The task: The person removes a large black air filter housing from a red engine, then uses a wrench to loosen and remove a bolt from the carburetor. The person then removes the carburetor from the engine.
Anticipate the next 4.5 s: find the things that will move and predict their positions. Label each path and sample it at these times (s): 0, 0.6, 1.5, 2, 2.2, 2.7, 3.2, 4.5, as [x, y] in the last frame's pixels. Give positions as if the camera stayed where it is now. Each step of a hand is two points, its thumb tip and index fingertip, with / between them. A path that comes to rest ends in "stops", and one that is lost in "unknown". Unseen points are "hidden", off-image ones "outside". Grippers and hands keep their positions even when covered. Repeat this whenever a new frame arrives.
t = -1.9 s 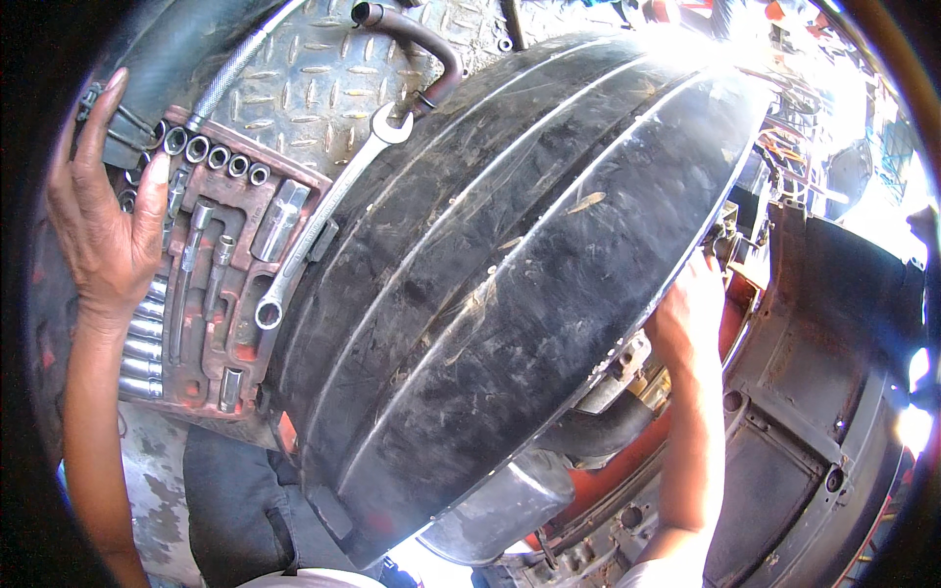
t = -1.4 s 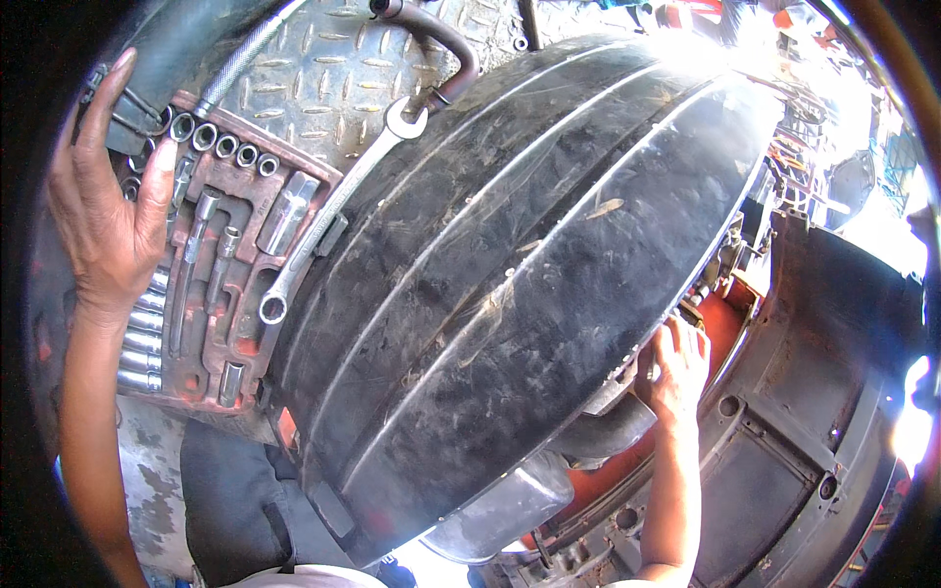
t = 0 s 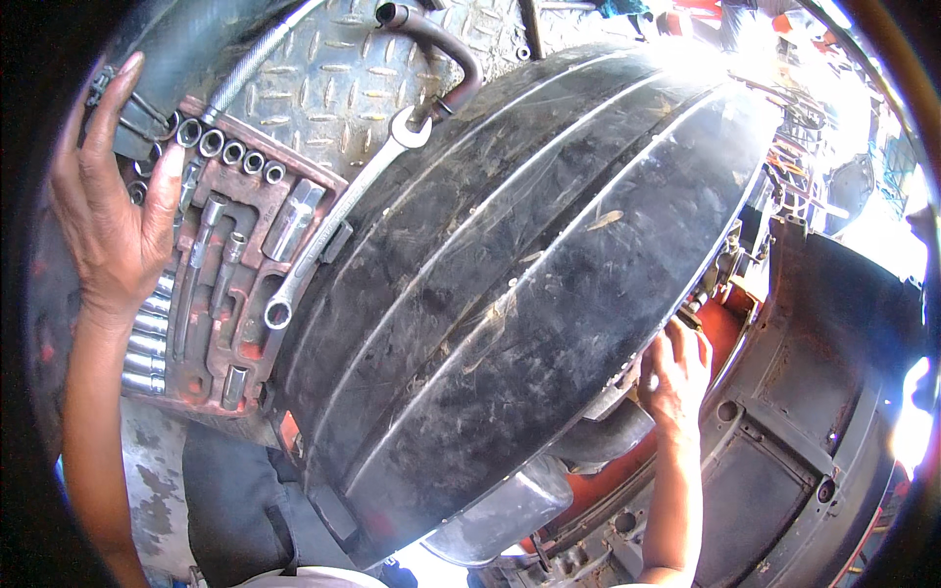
right hand: [653, 350]/[650, 325] [646, 290]/[649, 273] [657, 333]/[659, 311] [647, 296]/[654, 282] [650, 275]/[661, 260] [650, 342]/[643, 312] [653, 321]/[658, 292] [654, 331]/[656, 309]

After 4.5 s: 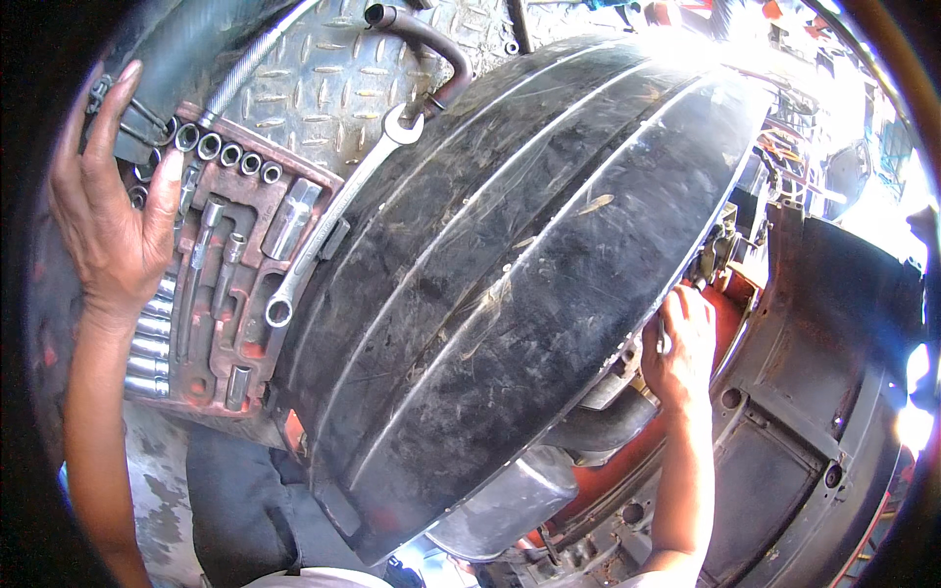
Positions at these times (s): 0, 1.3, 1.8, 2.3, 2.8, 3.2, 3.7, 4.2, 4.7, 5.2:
right hand: [654, 318]/[655, 296] [658, 322]/[657, 294] [651, 264]/[655, 248] [651, 341]/[647, 314] [648, 293]/[653, 274] [650, 269]/[654, 244] [658, 334]/[648, 308] [649, 306]/[651, 288] [645, 260]/[647, 236] [652, 346]/[651, 318]

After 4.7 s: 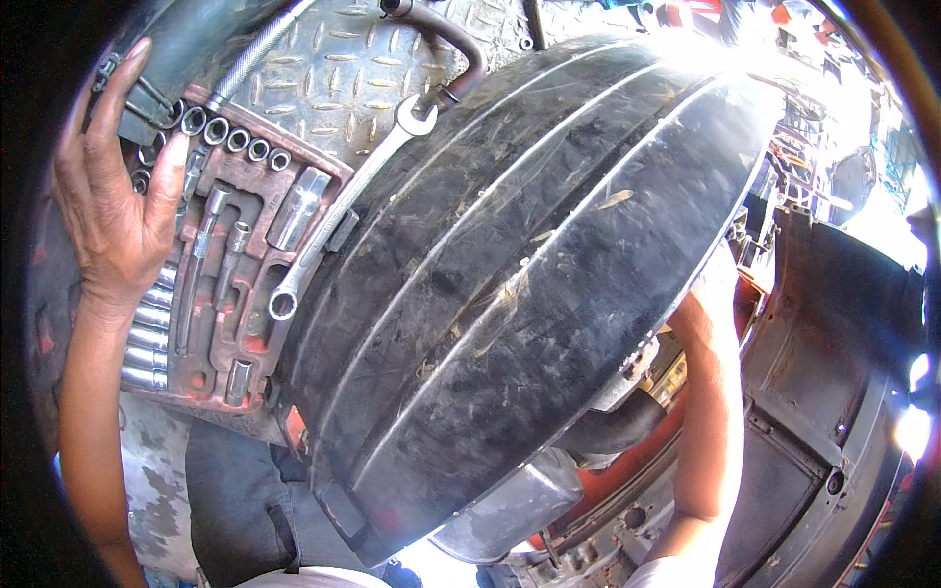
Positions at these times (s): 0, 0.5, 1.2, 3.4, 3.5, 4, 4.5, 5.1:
small silver wrench: [669, 331] [666, 341] hidden [672, 354] [687, 337] hidden hidden [669, 318]
right hand: [655, 262]/[658, 237] [660, 348]/[659, 320] [651, 295]/[654, 274] [667, 354]/[664, 333] [669, 340]/[670, 320] [649, 282]/[657, 262] [667, 333]/[659, 314] [655, 316]/[660, 292]

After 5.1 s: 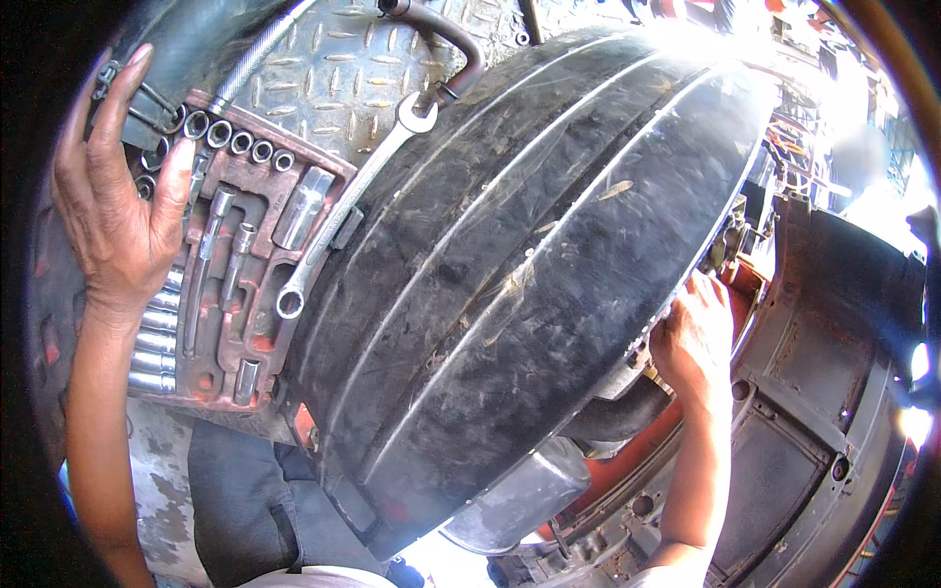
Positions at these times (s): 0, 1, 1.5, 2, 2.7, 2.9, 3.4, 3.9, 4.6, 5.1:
small silver wrench: [670, 306] [693, 326] [442, 238] [497, 233] hidden hidden hidden hidden hidden hidden
left hand: [170, 141]/[146, 65] [172, 133]/[143, 53] [188, 130]/[151, 44] [178, 129]/[144, 44] [651, 275]/[639, 265] [629, 229]/[618, 219] [616, 205]/[616, 192] [623, 210]/[622, 208] [622, 205]/[626, 208] [630, 213]/[622, 205]
right hand: [657, 304]/[661, 280] [683, 363]/[685, 343] [473, 222]/[474, 173] [658, 350]/[709, 283] [638, 256]/[628, 231] [633, 251]/[616, 233] [623, 241]/[606, 217] [631, 229]/[613, 213] [632, 228]/[616, 211] [625, 224]/[607, 207]

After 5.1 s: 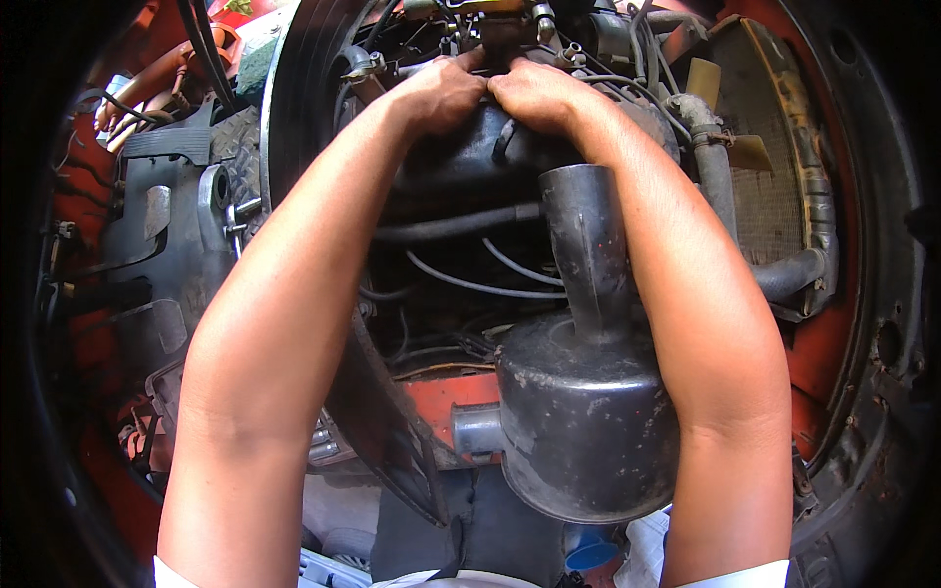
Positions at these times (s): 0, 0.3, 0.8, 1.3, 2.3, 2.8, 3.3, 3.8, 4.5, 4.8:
left hand: [483, 87]/[496, 84] [479, 98]/[503, 89] [495, 96]/[499, 77] [496, 101]/[502, 73] [510, 92]/[505, 62] [486, 91]/[491, 71] [487, 94]/[498, 82] [484, 97]/[492, 83] [481, 90]/[491, 73] [500, 95]/[503, 69]

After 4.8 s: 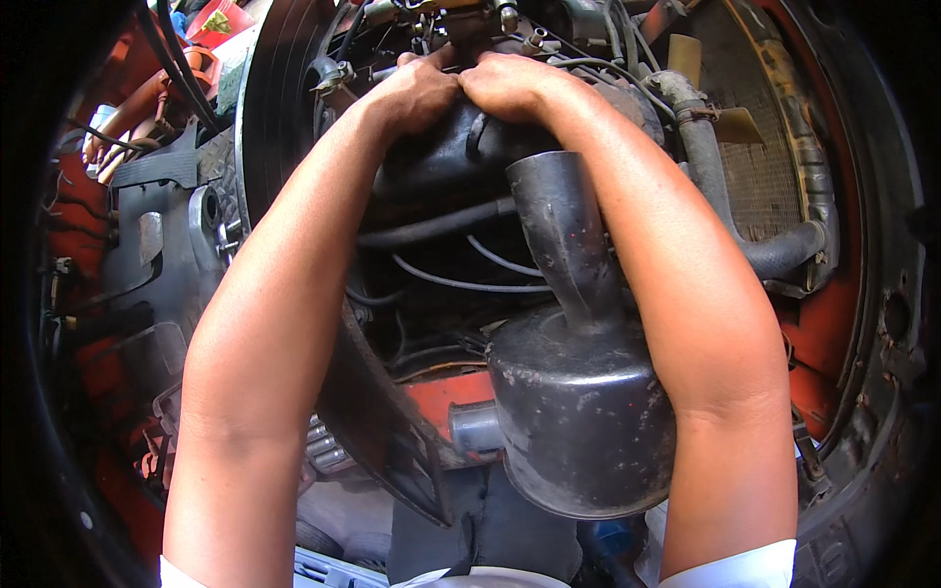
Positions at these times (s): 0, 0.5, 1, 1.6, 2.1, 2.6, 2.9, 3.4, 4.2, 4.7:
left hand: [475, 90]/[477, 63] [461, 83]/[457, 53] [466, 83]/[457, 56] [454, 98]/[466, 71] [457, 96]/[469, 64] [459, 96]/[468, 77] [458, 86]/[472, 70] [465, 94]/[470, 69] [462, 92]/[470, 74] [467, 93]/[466, 58]
right hand: [464, 84]/[467, 91] [465, 86]/[464, 91] [465, 90]/[461, 92] [468, 90]/[464, 90] [466, 90]/[469, 91] [477, 90]/[462, 89] [473, 92]/[465, 92] [468, 88]/[477, 88] [482, 89]/[479, 94] [466, 88]/[486, 84]

